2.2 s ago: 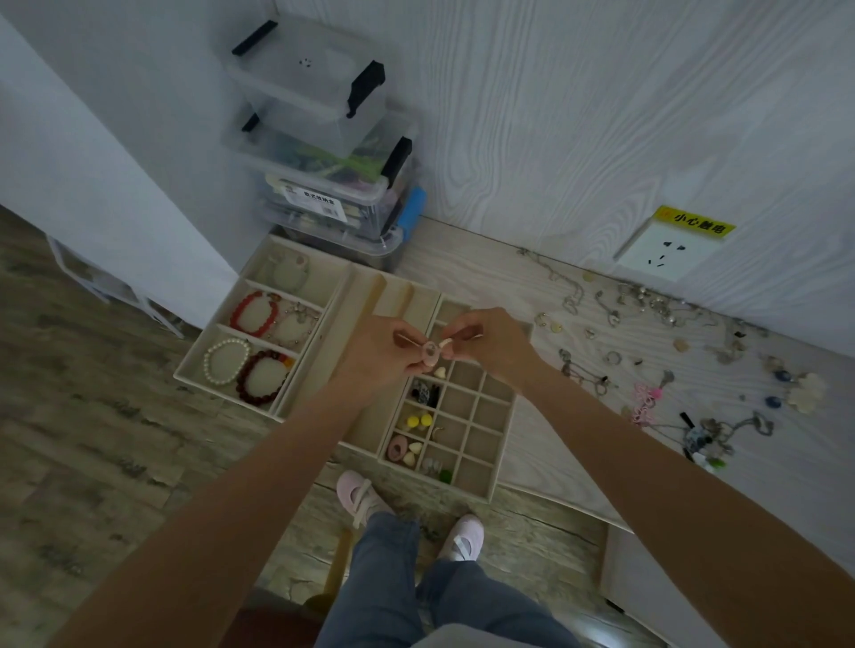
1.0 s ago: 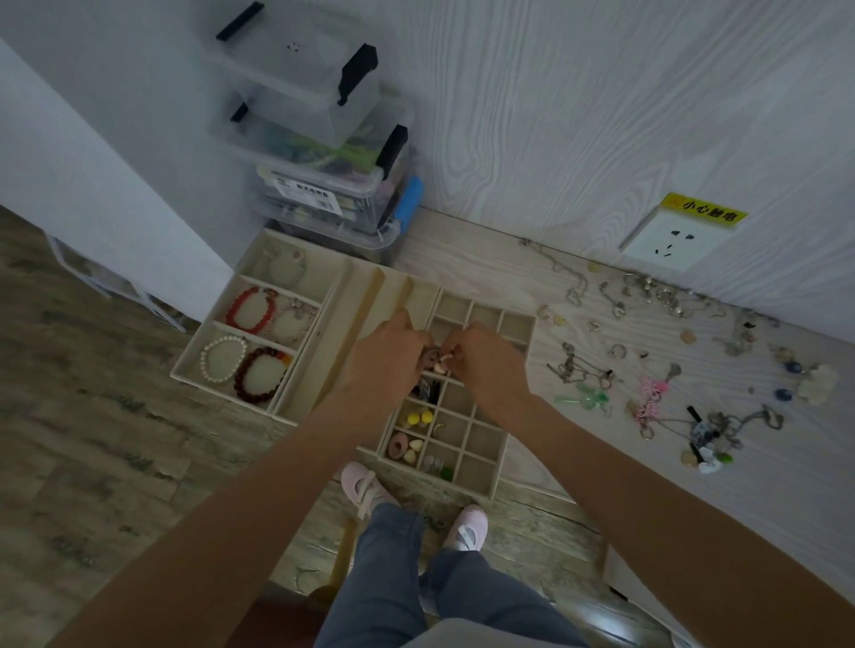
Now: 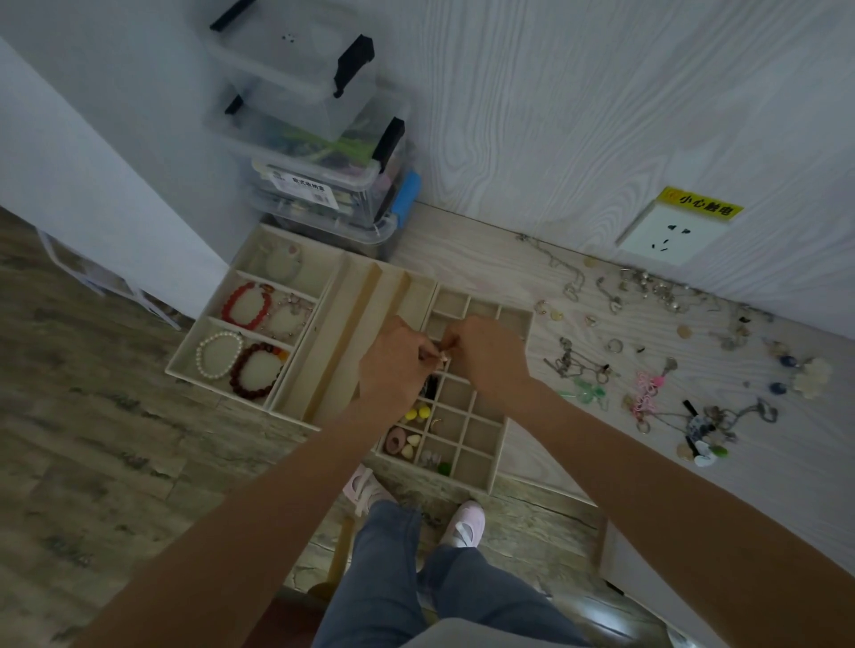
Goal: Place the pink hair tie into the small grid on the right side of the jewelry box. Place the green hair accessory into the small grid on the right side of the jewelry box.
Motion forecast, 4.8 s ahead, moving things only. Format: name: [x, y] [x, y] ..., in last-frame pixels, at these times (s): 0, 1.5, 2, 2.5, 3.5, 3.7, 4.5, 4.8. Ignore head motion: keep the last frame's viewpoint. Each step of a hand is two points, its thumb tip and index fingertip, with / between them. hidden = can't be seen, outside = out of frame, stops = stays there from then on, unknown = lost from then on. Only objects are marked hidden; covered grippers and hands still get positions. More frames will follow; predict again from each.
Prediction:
green hair accessory: [586, 391] [586, 391] [586, 391] [586, 391] [586, 391] [586, 391] [591, 379] [593, 373]
left hand: [442, 354]/[440, 351] [428, 357]/[443, 353] [442, 349]/[440, 349] [417, 358]/[420, 346] [465, 359]/[474, 341] [529, 371]/[539, 356] [588, 368]/[585, 360] [569, 365]/[572, 360]
right hand: [455, 347]/[439, 345] [451, 343]/[442, 344] [448, 342]/[436, 341] [448, 341]/[440, 342] [537, 349]/[524, 353] [612, 377]/[584, 378] [609, 388]/[620, 389] [618, 382]/[607, 366]

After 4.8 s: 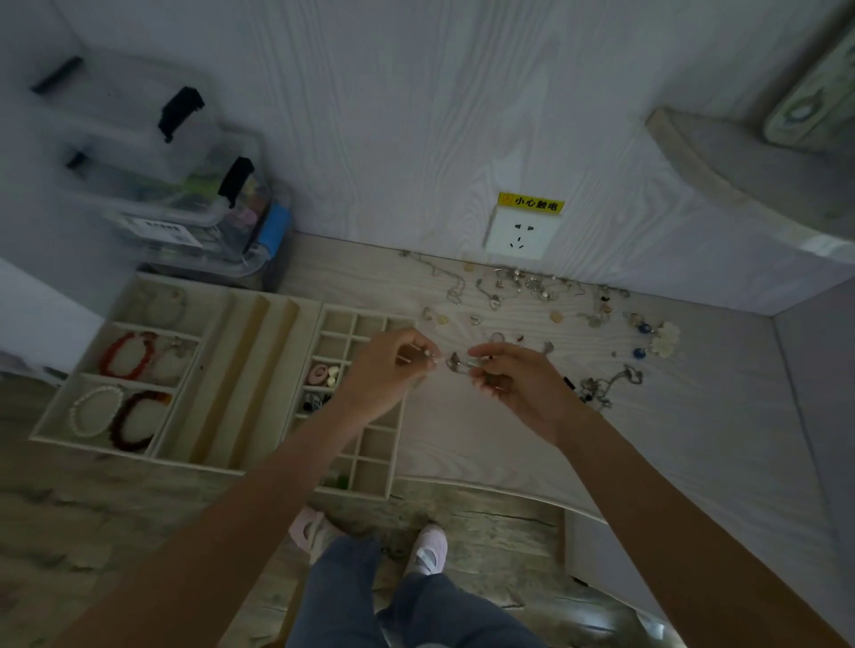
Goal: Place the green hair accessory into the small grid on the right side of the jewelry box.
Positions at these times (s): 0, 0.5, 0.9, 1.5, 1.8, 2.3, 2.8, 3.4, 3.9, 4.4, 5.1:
green hair accessory: [461, 363] [376, 360] [370, 363] [370, 369] [353, 378] [358, 395] [355, 401] [352, 404] [347, 406] hidden hidden
left hand: [436, 359]/[440, 354] [376, 356]/[383, 359] [370, 355]/[370, 351] [370, 369]/[362, 351] [337, 390]/[340, 388] [342, 393]/[339, 388] [332, 380]/[336, 373] [315, 430]/[332, 427] [321, 414]/[343, 404] [328, 416]/[353, 399] [322, 415]/[350, 396]
right hand: [485, 368]/[472, 354] [379, 355]/[372, 359] [399, 355]/[372, 353] [373, 358]/[373, 367] [363, 365]/[371, 382] [377, 389]/[389, 405] [374, 391]/[391, 410] [361, 399]/[361, 409] [346, 395]/[355, 403] [365, 404]/[354, 408] [357, 393]/[358, 401]

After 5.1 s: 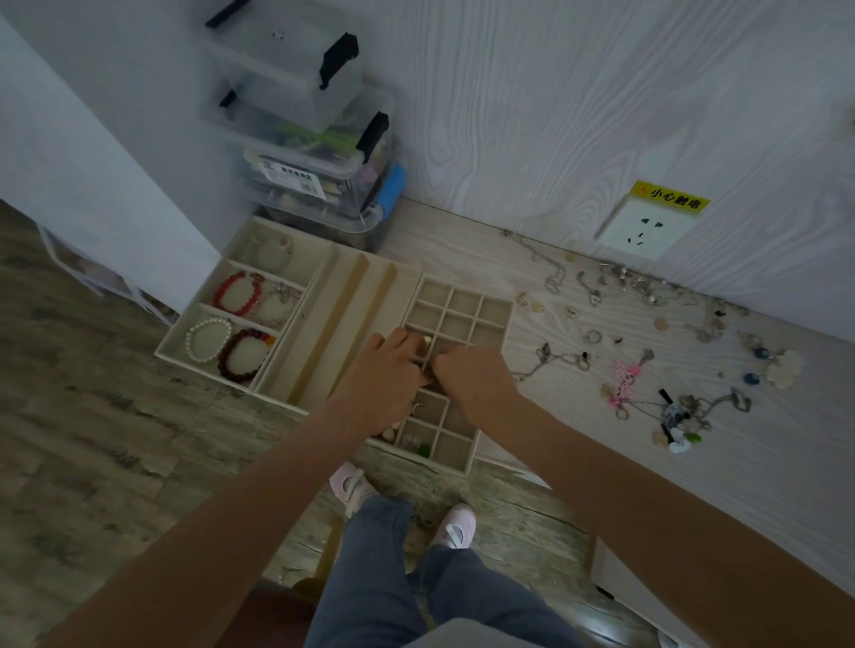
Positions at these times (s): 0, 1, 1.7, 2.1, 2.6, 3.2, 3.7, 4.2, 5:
green hair accessory: hidden hidden [488, 382] [477, 385] [459, 355] [438, 377] stops
left hand: [415, 382]/[440, 368] [423, 388]/[445, 376] [423, 387]/[446, 366] [426, 370]/[450, 360] [449, 358]/[451, 371] [417, 369]/[427, 370] [426, 370]/[433, 369] [427, 372]/[444, 370] [437, 363]/[447, 361]
right hand: [448, 366]/[447, 375] [483, 343]/[464, 355] [485, 354]/[467, 344] [480, 346]/[462, 336] [478, 329]/[459, 324] [454, 364]/[447, 368] [461, 372]/[451, 369] [450, 367]/[443, 369] [464, 375]/[450, 369]

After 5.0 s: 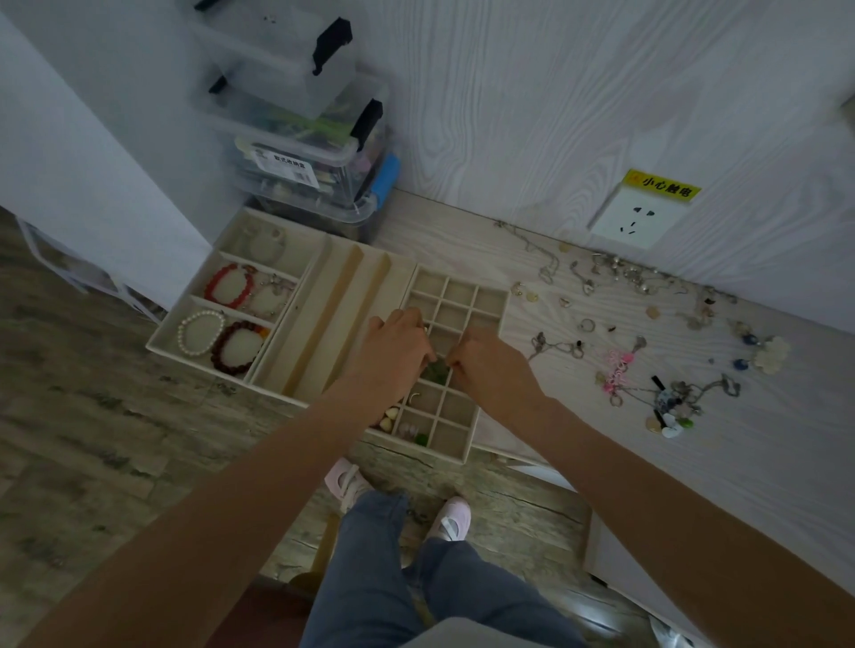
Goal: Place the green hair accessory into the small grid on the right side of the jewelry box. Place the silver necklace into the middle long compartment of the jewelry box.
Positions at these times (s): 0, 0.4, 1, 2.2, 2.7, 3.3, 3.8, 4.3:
left hand: [433, 352]/[443, 351] [424, 356]/[434, 348] [423, 367]/[445, 355] [419, 374]/[450, 353] [417, 378]/[442, 356] [417, 374]/[431, 351] [431, 365]/[454, 341] [506, 363]/[496, 367]
right hand: [460, 364]/[446, 359] [454, 359]/[450, 357] [462, 360]/[451, 360] [456, 359]/[455, 361] [457, 357]/[457, 340] [444, 358]/[452, 339] [478, 336]/[478, 340] [589, 352]/[582, 344]

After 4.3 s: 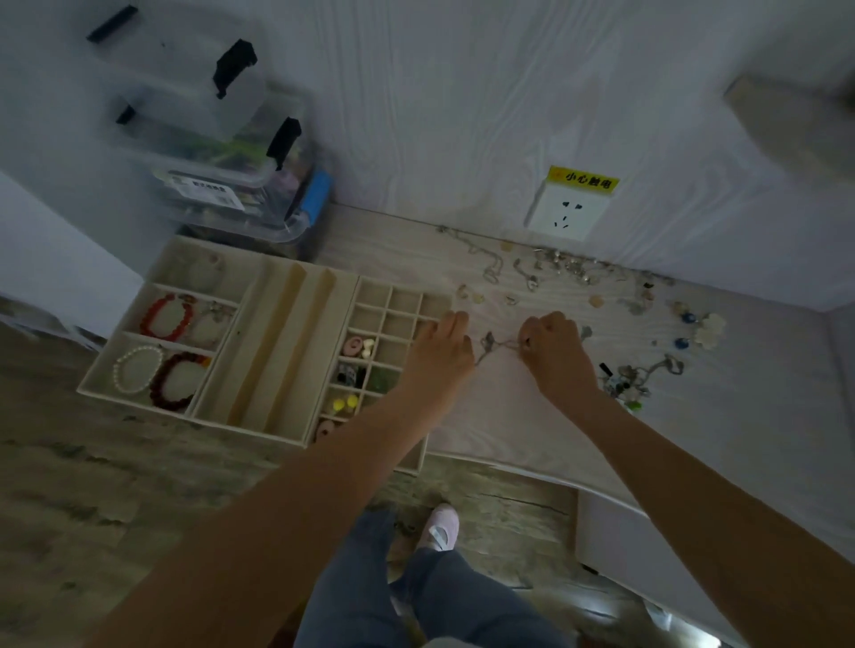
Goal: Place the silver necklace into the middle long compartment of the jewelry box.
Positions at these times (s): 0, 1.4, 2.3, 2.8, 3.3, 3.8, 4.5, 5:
dark silver necklace: [501, 345] [331, 199] [141, 203] [217, 287] [240, 307] stops
left hand: [452, 367]/[445, 371] [277, 174]/[265, 185] [140, 220]/[161, 242] [192, 311]/[192, 325] [228, 329]/[236, 340] [220, 333]/[229, 340] [228, 331]/[231, 336] [204, 366]/[216, 334]
right hand: [536, 347]/[530, 338] [401, 225]/[398, 228] [196, 185]/[190, 173] [273, 263]/[264, 261] [266, 279]/[261, 283] [265, 275]/[265, 278] [275, 295]/[267, 278] [286, 294]/[267, 273]

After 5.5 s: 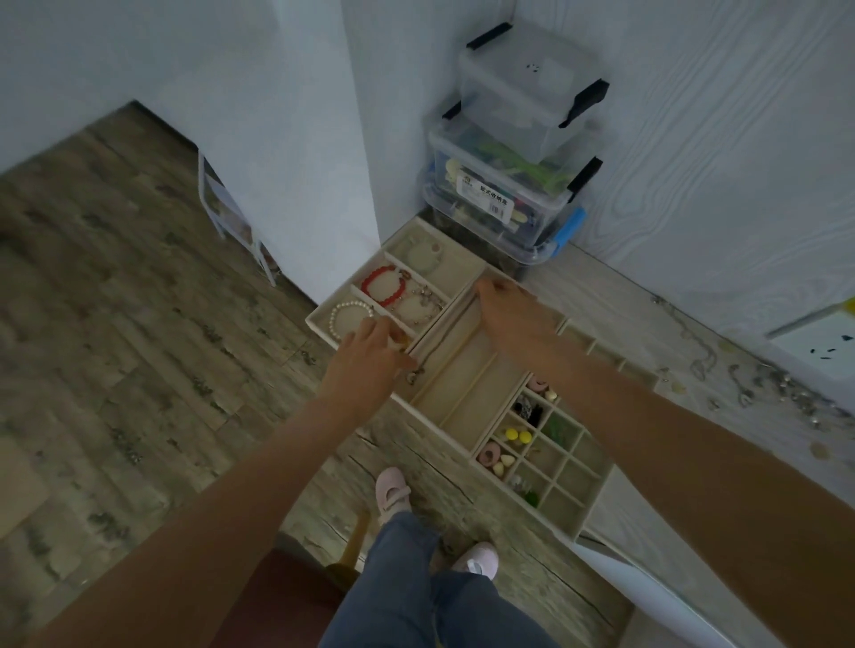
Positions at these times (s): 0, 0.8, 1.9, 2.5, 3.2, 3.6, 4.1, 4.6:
thin silver necklace: [691, 335] [691, 335] [691, 335] [691, 335] [695, 334] [728, 324] [678, 268] [514, 295]
left hand: [393, 361]/[421, 350] [383, 407]/[383, 408] [402, 391]/[403, 389] [542, 330]/[549, 314] [673, 359]/[699, 334] [753, 334]/[741, 330] [660, 272]/[661, 285] [474, 265]/[463, 279]
right hand: [489, 295]/[482, 288] [496, 308]/[490, 290] [493, 313]/[485, 283] [605, 328]/[585, 307] [722, 369]/[703, 358] [748, 318]/[760, 319] [708, 266]/[703, 249] [546, 297]/[543, 306]

